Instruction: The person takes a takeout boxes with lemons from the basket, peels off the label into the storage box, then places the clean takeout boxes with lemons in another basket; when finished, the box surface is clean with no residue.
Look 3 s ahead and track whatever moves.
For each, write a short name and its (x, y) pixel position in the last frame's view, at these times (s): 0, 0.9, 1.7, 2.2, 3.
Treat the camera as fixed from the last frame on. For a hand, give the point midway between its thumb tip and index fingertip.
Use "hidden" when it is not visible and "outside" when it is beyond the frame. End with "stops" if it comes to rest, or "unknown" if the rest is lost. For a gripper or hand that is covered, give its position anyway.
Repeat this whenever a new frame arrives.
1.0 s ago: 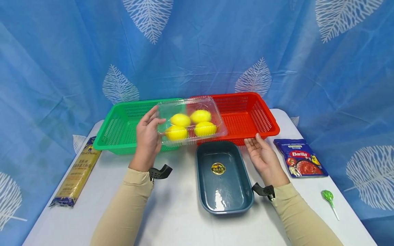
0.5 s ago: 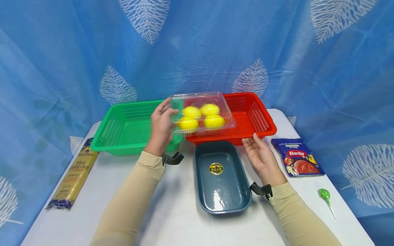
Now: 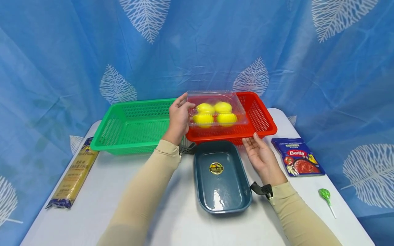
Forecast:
clear plastic takeout box with lemons: (216, 111) (228, 118) (225, 120) stops
left hand: (191, 97) (209, 103) (205, 109) (207, 113) (179, 105)

